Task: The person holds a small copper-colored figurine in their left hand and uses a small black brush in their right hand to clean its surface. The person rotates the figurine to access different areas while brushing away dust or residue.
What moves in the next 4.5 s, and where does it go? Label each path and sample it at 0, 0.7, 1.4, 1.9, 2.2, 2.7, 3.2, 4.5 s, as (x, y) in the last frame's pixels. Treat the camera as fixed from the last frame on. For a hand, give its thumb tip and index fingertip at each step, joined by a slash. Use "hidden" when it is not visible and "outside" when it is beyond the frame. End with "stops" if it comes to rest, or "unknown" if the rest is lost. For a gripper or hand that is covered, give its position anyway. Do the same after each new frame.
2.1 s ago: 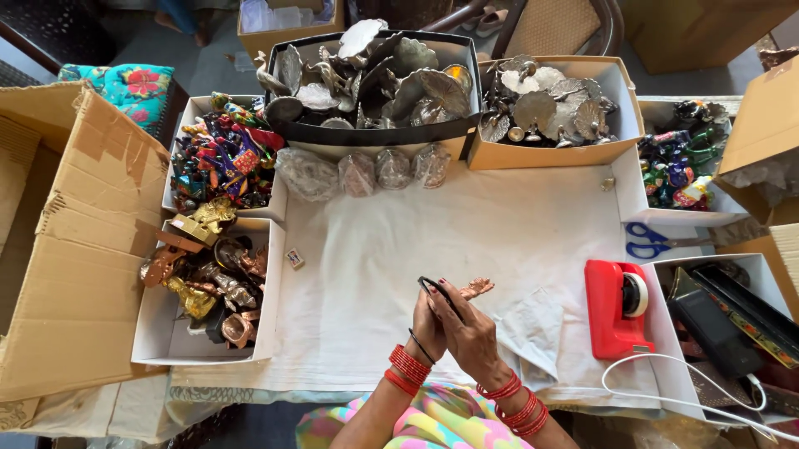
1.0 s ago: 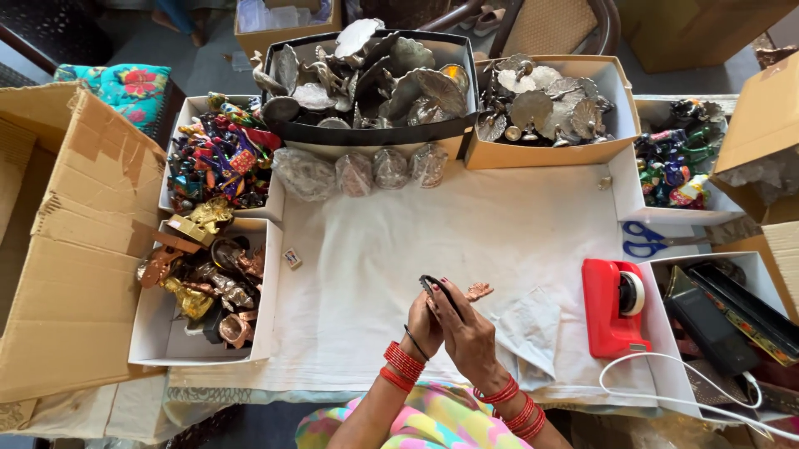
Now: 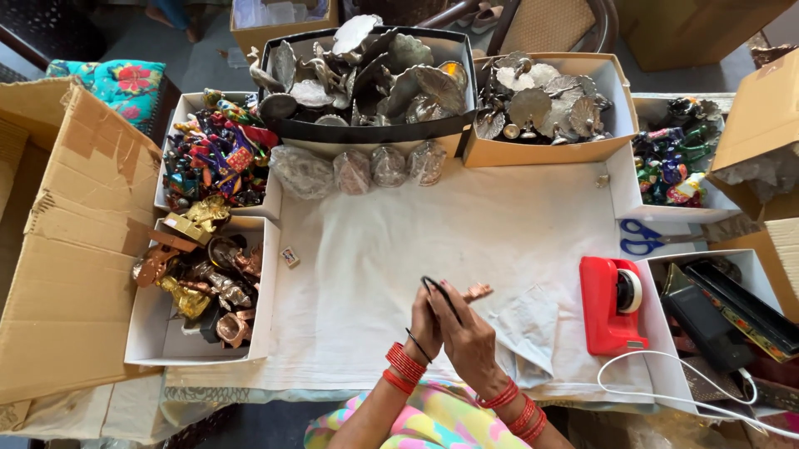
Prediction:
small copper figurine: (466, 297) (454, 295) (440, 288) (448, 292) (439, 304) (438, 299) (434, 298) (438, 305)
small black brush: (439, 294) (444, 286) (452, 309) (449, 292) (446, 294) (450, 295) (451, 300) (450, 273)
left hand: (426, 281)/(479, 286) (427, 282)/(442, 295) (415, 273)/(424, 285) (416, 275)/(436, 292) (418, 279)/(426, 302) (415, 272)/(425, 298) (407, 279)/(424, 292) (413, 281)/(433, 288)
right hand: (444, 315)/(437, 290) (456, 308)/(446, 278) (457, 328)/(447, 304) (454, 312)/(445, 289) (450, 313)/(445, 288) (453, 314)/(446, 292) (453, 320)/(447, 298) (462, 293)/(460, 264)

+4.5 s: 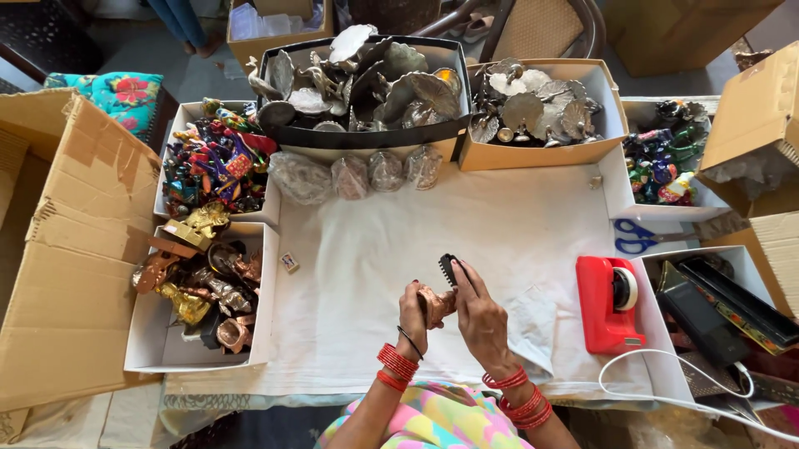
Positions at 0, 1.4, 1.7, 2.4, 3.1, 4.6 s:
small copper figurine: (437, 304) (426, 296) (422, 297) (418, 293) (422, 298) (451, 300)
small black brush: (449, 272) (456, 305) (453, 283) (447, 308) (453, 280) (473, 308)
left hand: (412, 281)/(432, 288) (400, 284)/(426, 284) (404, 280)/(426, 286) (393, 282)/(420, 283) (400, 283)/(426, 285) (439, 292)/(448, 279)
right hand: (461, 291)/(459, 263) (448, 321)/(444, 299) (455, 301)/(451, 275) (446, 320)/(442, 296) (455, 300)/(448, 276) (467, 325)/(463, 302)

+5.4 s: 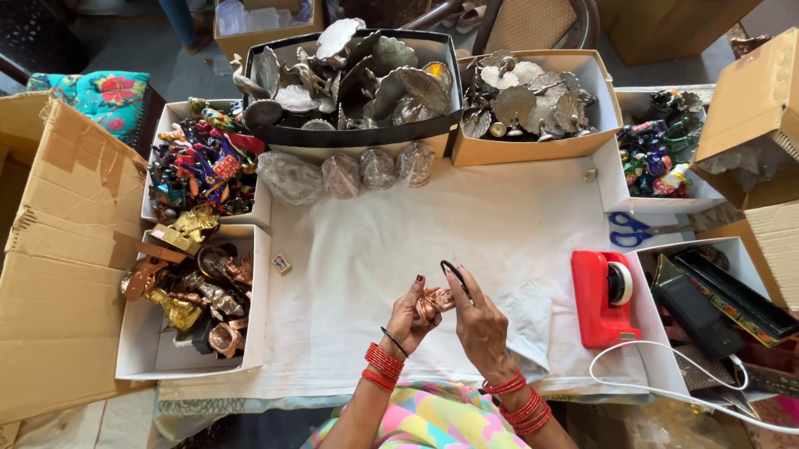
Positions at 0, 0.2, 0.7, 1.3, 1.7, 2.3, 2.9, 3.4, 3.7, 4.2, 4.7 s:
small black brush: (456, 278) (450, 289) (453, 281) (446, 279) (450, 273) (453, 269) (446, 271) (456, 276) (446, 295) (443, 299) (448, 292)
left hand: (415, 277)/(435, 288) (405, 273)/(424, 281) (431, 283)/(433, 284) (437, 293)/(428, 281) (449, 299)/(444, 287) (453, 295)/(449, 291) (457, 304)/(449, 295) (465, 313)/(453, 299) (443, 294)/(431, 281) (445, 296)/(433, 286) (451, 301)/(438, 290)
right hand: (461, 299)/(452, 270) (461, 311)/(448, 284) (458, 300)/(447, 270) (449, 301)/(444, 271) (455, 294)/(452, 260) (460, 289)/(457, 256) (454, 284)/(451, 258) (464, 291)/(463, 263) (451, 316)/(452, 285) (451, 317)/(452, 288) (458, 312)/(460, 281)

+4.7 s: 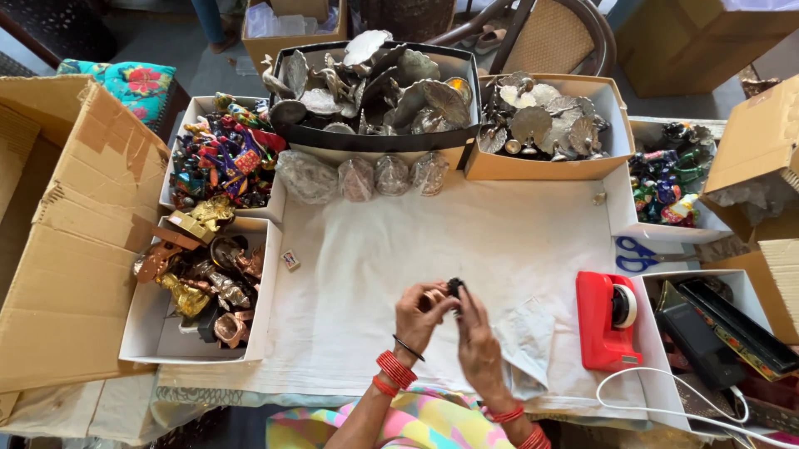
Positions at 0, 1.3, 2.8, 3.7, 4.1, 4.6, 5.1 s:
small copper figurine: (432, 298) (448, 303) (436, 291) (452, 297) (454, 295) (448, 290) (443, 303)
small black brush: (456, 294) (469, 278) (447, 300) (479, 268) (484, 276) (477, 285) (478, 294)
left hand: (458, 304)/(445, 293) (464, 326)/(450, 301) (417, 286)/(428, 281) (441, 296)/(447, 286) (435, 294)/(441, 283) (428, 288)/(434, 281) (431, 293)/(434, 288)
right hand: (463, 315)/(468, 284) (479, 296)/(481, 266) (449, 326)/(455, 290) (485, 288)/(492, 259) (485, 296)/(496, 267) (474, 304)/(484, 276) (490, 315)/(491, 283)

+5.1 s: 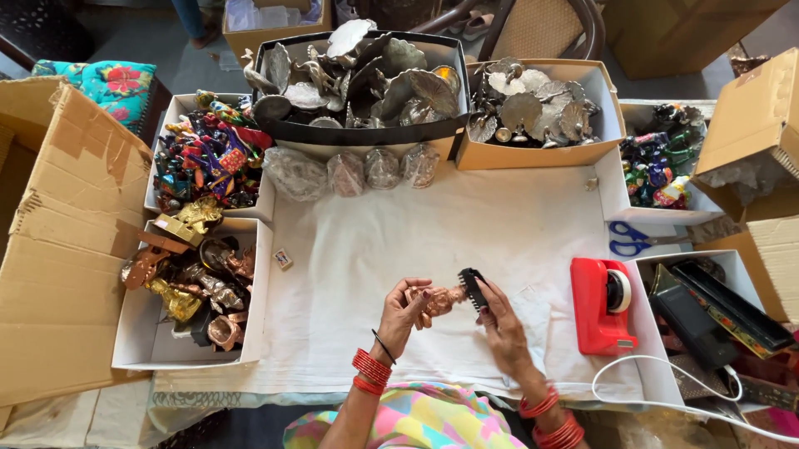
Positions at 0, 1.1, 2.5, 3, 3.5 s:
small copper figurine: (438, 299) (443, 313) (426, 307) (413, 291) (419, 280)
small black brush: (473, 289) (487, 322) (436, 282) (501, 285) (552, 289)
left hand: (426, 289)/(429, 284) (424, 288)/(427, 272) (421, 289)/(427, 299) (386, 280)/(400, 279) (400, 283)/(411, 273)
right hand: (485, 310)/(485, 277) (507, 343)/(485, 316) (449, 303)/(444, 273) (504, 297)/(511, 275) (504, 352)/(516, 322)

